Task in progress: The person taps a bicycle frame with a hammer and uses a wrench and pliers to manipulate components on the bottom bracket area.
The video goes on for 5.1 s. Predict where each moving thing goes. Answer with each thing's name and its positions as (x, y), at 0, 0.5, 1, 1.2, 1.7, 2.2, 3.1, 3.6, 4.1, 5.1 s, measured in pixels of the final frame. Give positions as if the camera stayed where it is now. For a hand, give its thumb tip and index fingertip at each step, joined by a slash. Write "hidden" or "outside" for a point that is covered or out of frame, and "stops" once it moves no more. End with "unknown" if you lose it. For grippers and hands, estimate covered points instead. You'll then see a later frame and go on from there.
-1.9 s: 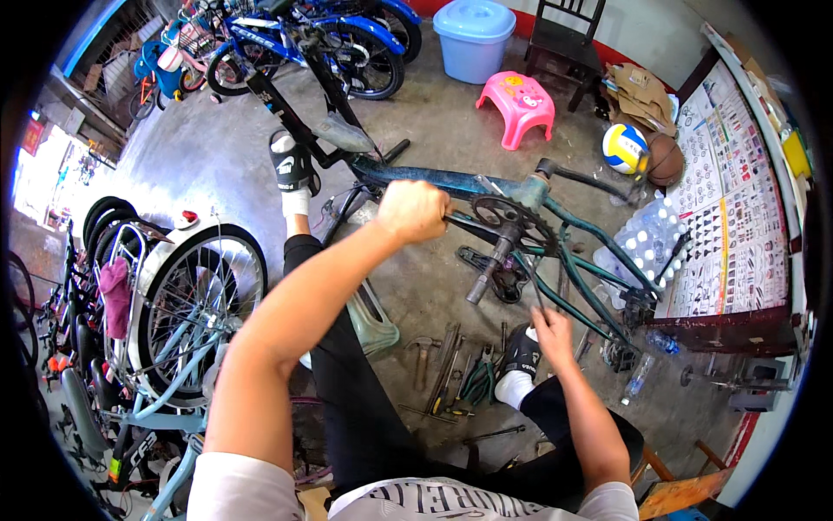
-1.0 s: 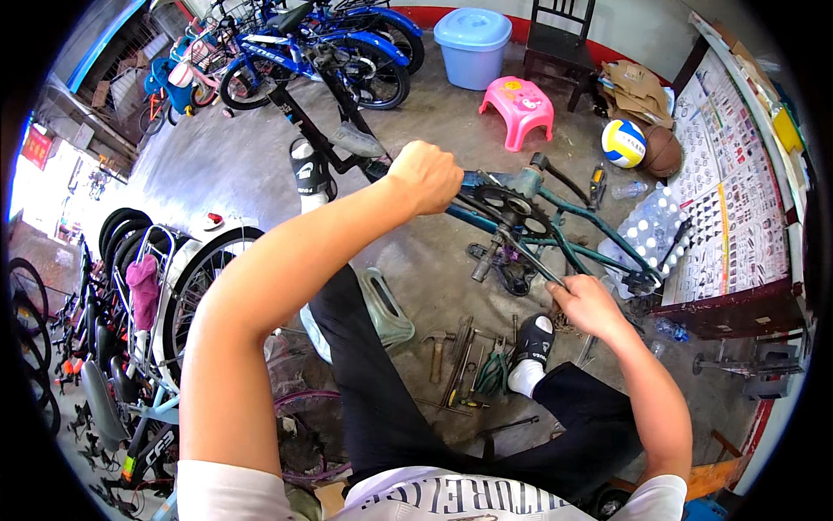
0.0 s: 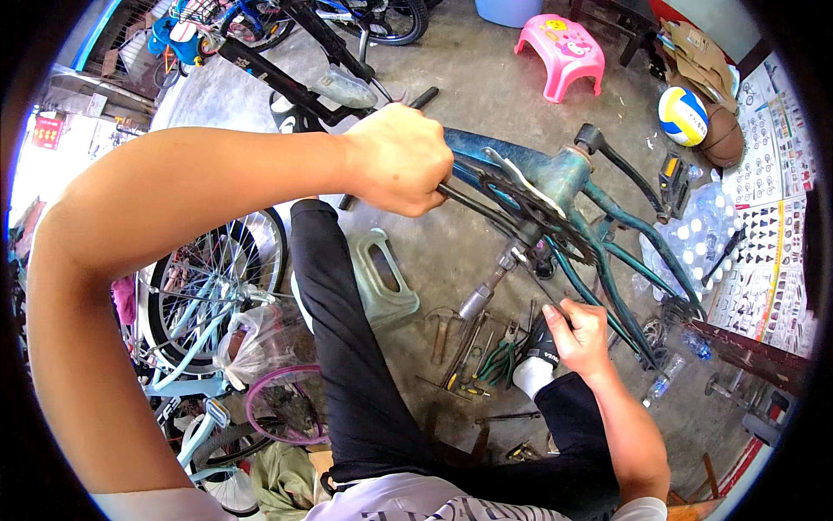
steel open-end wrench: (538, 284) (529, 277) (533, 278) (534, 282) (543, 261) (576, 333) (593, 155) (561, 122) (568, 128) (550, 120)
black crank arm with chainring: (527, 221) (527, 220) (528, 226) (530, 229) (535, 210) (522, 199) (523, 209) (529, 194) (536, 202) (527, 204)
metal crank puller tool: (485, 289) (485, 289) (485, 289) (485, 289) (485, 289) (485, 289) (485, 277) (487, 272) (491, 284) (497, 263)
left hand: (428, 191)/(407, 179) (439, 201)/(424, 193) (443, 206)/(426, 198) (448, 208)/(425, 198) (452, 205)/(444, 191) (428, 269)/(396, 219) (470, 263)/(496, 267) (491, 271)/(484, 254) (495, 283)/(463, 249) (498, 278)/(470, 244)
right hand: (546, 310)/(567, 329) (516, 281)/(534, 292) (513, 275)/(526, 276) (515, 273)/(524, 271) (531, 268)/(547, 280) (567, 363)/(575, 372) (546, 242)/(566, 184) (538, 202)/(538, 170) (540, 200)/(540, 168) (532, 199)/(533, 161)

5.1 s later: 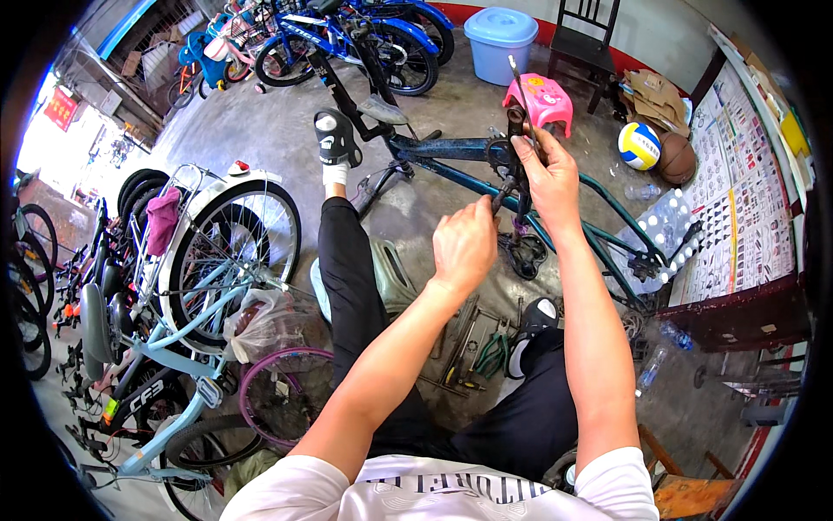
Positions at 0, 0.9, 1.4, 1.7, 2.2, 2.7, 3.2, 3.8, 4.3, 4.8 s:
steel open-end wrench: (523, 104) (522, 104) (528, 105) (574, 120) (537, 223) (531, 221) (525, 215) (524, 216) (527, 230) (521, 239)
black crank arm with chainring: (515, 156) (513, 156) (516, 156) (523, 164) (526, 170) (524, 170) (521, 174) (524, 170) (521, 167) (516, 169)
left hand: (499, 220)/(479, 202) (482, 199)/(496, 220) (494, 204)/(492, 225) (452, 154)/(443, 157) (547, 113)/(516, 115) (541, 111)/(512, 116) (542, 110)/(515, 111) (492, 142)/(486, 134) (464, 141)/(458, 134) (455, 157)/(444, 151)
right hand: (517, 139)/(517, 128) (513, 137)/(512, 127) (519, 140)/(521, 129) (564, 154)/(564, 146) (556, 244)/(561, 241) (548, 240)/(554, 238) (549, 231)/(562, 232) (550, 240)/(562, 240) (547, 254)/(566, 266) (537, 265)/(556, 279)

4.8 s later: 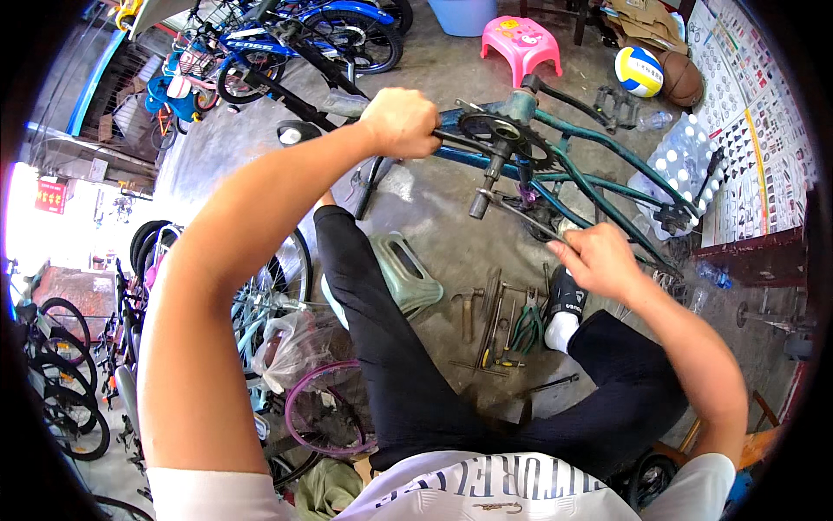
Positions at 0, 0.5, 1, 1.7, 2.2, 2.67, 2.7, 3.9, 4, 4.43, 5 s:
steel open-end wrench: (528, 220) (498, 234) (493, 243) (599, 106) (557, 78) (578, 163) (577, 163) (432, 197) (436, 184) (464, 155) (438, 155)
black crank arm with chainring: (504, 141) (512, 158) (517, 152) (511, 138) (510, 142) (510, 139) (511, 139) (506, 143) (504, 143) (507, 142) (499, 143)
left hand: (432, 140)/(418, 135) (502, 192)/(488, 193) (519, 205)/(512, 194) (509, 189)/(505, 182) (453, 187)/(453, 176) (440, 148)/(420, 111) (441, 145)/(425, 108) (427, 210)/(424, 210) (426, 196)/(420, 192) (447, 156)/(445, 147) (425, 164)/(408, 154)
right hand: (552, 249)/(576, 259) (484, 236)/(498, 241) (489, 252)/(509, 266) (583, 131)/(586, 171) (560, 124)/(566, 126) (592, 191)/(607, 203) (591, 189)/(606, 200) (491, 98)/(500, 90) (490, 104)/(495, 97) (496, 101)/(491, 102) (542, 70)/(556, 135)

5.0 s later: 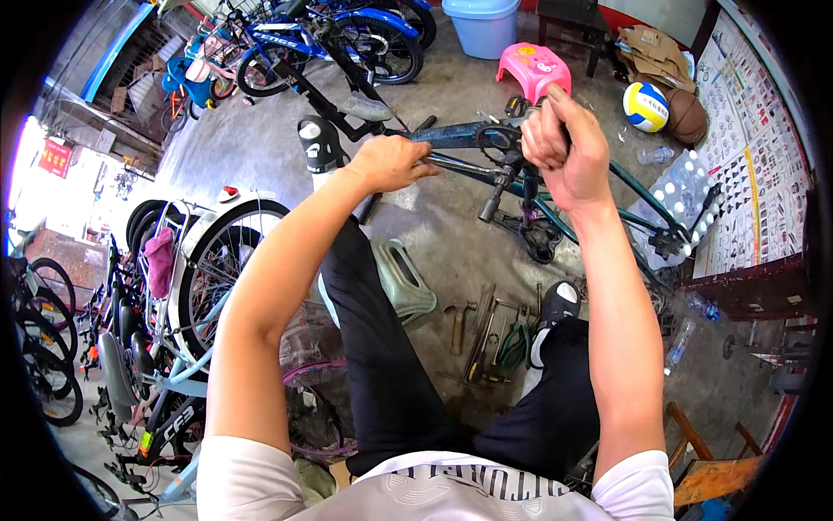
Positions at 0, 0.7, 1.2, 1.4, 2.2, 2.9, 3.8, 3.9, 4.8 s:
steel open-end wrench: (449, 164) (461, 144) (470, 142) (479, 143) (484, 138) (505, 145) (505, 145) (505, 145) (445, 157)
left hand: (436, 172)/(420, 161) (416, 123)/(408, 124) (440, 132)/(422, 115) (441, 110)/(433, 107) (445, 102)/(440, 98) (485, 141)/(525, 76) (554, 99)/(585, 9) (558, 93)/(590, 2) (439, 144)/(419, 148)
right hand: (555, 90)/(563, 149) (561, 220)/(597, 212) (577, 211)/(588, 197) (576, 213)/(584, 203) (572, 216)/(583, 206) (574, 215)/(575, 199) (572, 210)/(573, 196) (570, 209)/(571, 195) (573, 213)/(580, 201)

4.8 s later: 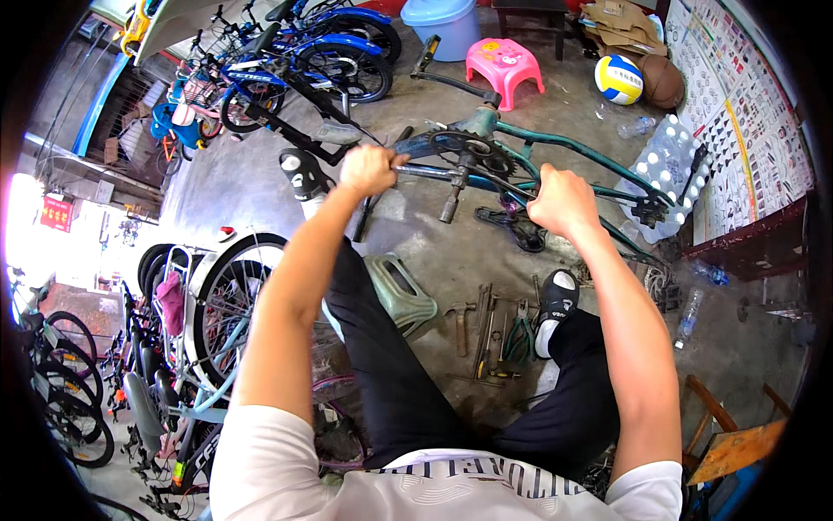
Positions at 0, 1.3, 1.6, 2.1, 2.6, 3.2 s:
steel open-end wrench: (416, 169) (419, 210) (414, 172) (402, 136) (414, 136) (504, 204)
left hand: (407, 159)/(390, 165) (413, 209)/(447, 230) (408, 171)/(390, 170) (421, 159)/(421, 150) (379, 103)/(378, 102) (548, 217)/(547, 232)

